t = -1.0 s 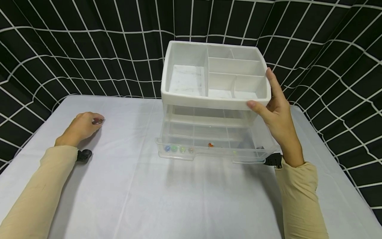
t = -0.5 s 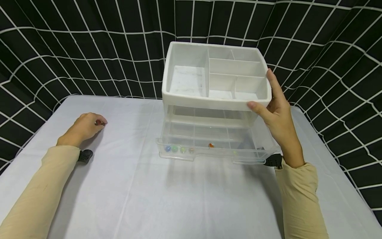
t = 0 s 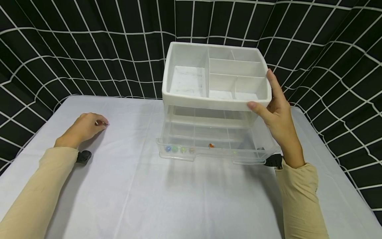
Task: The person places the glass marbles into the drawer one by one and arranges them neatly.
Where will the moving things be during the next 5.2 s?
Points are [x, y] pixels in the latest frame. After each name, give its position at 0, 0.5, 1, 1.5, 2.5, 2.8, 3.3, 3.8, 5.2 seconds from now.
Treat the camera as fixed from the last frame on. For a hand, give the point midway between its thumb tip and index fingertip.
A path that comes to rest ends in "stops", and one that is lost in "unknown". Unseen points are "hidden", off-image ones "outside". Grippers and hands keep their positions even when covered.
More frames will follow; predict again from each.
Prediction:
small amber glass marble: [105, 123] [107, 121] [111, 119] [116, 115] [129, 112] [132, 113] [138, 113] [147, 116] [183, 119]
left hand: [109, 125] [112, 122] [116, 118] [121, 116] [134, 113] [138, 115] [143, 115] [152, 117] [187, 121]

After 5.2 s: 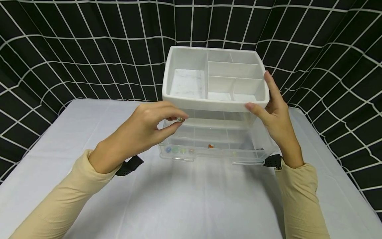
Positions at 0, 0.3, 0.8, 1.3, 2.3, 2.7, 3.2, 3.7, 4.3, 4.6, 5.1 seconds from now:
small amber glass marble: [181, 119] [188, 123] [192, 131] [193, 134] [213, 145] [213, 145] [213, 145] [213, 145] [213, 145] [212, 144] [212, 136]
left hand: [186, 122] [193, 125] [197, 134] [197, 137] [205, 138] [216, 158] [221, 178] [225, 178] [226, 161] [225, 155] [222, 147]

